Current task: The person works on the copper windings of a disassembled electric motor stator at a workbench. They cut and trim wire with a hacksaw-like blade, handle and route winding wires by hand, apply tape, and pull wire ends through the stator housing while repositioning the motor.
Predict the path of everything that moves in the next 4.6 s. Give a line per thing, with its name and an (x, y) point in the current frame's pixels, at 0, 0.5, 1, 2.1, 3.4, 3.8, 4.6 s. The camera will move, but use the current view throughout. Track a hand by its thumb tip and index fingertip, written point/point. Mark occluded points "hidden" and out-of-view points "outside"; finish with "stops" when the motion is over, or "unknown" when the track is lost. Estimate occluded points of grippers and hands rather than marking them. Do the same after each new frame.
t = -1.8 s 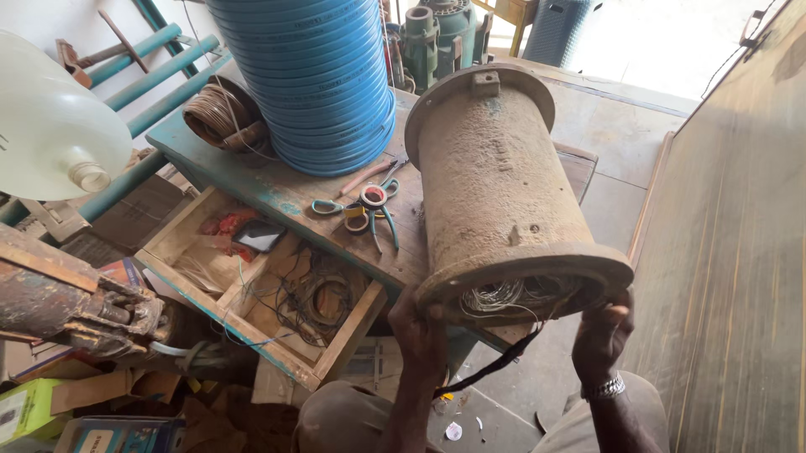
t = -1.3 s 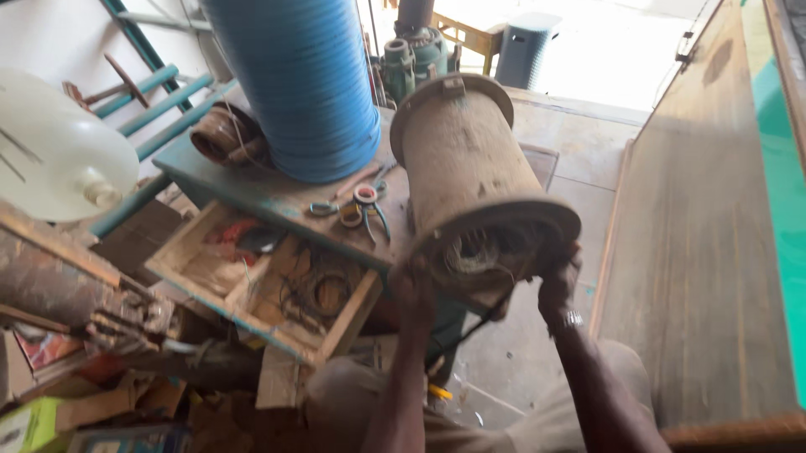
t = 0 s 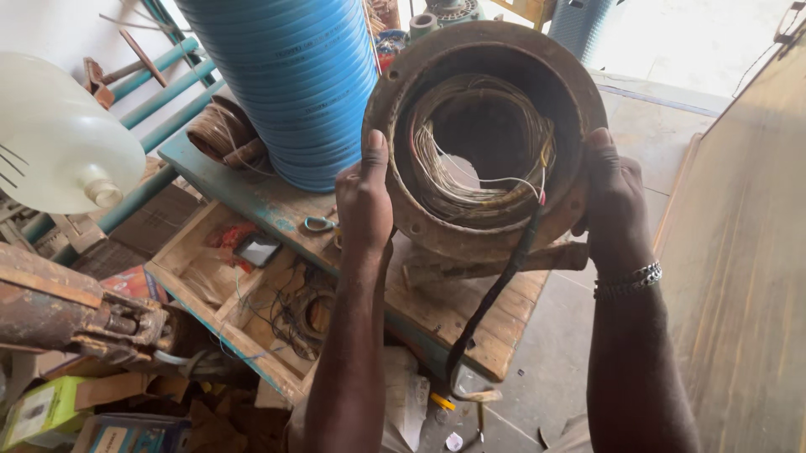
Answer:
black-taped motor lead cable: (476, 321) (476, 321) (476, 321) (315, 175) outside outside (564, 13)
left hand: (371, 135)/(377, 194) (375, 147)/(379, 200) (372, 146)/(383, 196) (287, 180)/(271, 167) outside (307, 9)/outside (407, 51)/(393, 43)
right hand: (610, 139)/(575, 189) (616, 142)/(584, 173) (611, 144)/(587, 171) (595, 143)/(563, 178) (318, 313)/(319, 306) (260, 250)/(245, 186) (540, 148)/(546, 117)

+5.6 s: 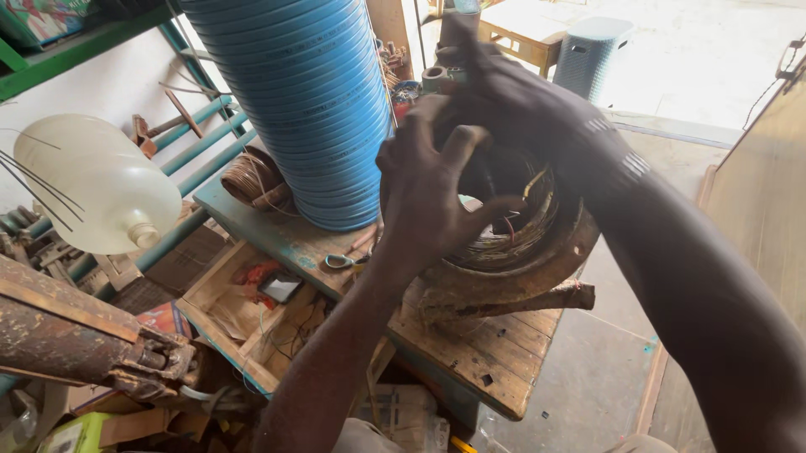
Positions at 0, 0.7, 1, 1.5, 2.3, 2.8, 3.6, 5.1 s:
black-taped motor lead cable: (451, 31) (352, 123) stops
left hand: (528, 206)/(480, 137) (516, 245)/(505, 206) (498, 237)/(513, 194) (499, 254)/(507, 233) (497, 248)/(495, 238) (483, 241)/(489, 235) (477, 255)/(486, 266) (492, 227)/(506, 235)
right hand: (437, 92)/(449, 5) (538, 220)/(542, 184) (525, 252)/(522, 210) (519, 247)/(527, 231) (505, 182)/(517, 187) (530, 230)/(522, 206) (522, 225)/(511, 199) (554, 174)/(545, 161)

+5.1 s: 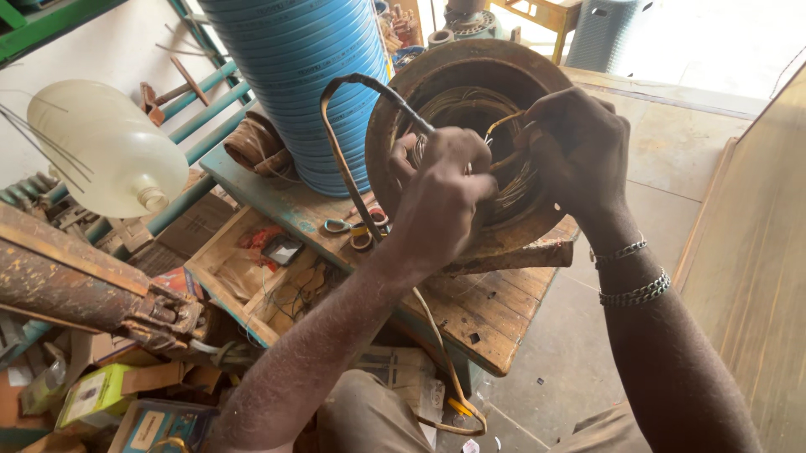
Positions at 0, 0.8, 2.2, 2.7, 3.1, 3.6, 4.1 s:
rusty cylindrical motor stator housing: (475, 156) (474, 153) (495, 155) (499, 156) (502, 158) (506, 159) (499, 160)
thin reddish hacksaw blade: (367, 196) (367, 196) (367, 196) (367, 196) (367, 196) (387, 188) (347, 151)
left hand: (478, 186)/(492, 194) (415, 212)/(413, 209) (412, 214)/(414, 203) (362, 199)/(357, 189) (339, 191)/(339, 185) (383, 198)/(378, 198) (347, 164)/(340, 169)
right hand: (542, 132)/(533, 118) (544, 128)/(538, 119) (556, 139)/(560, 128) unknown

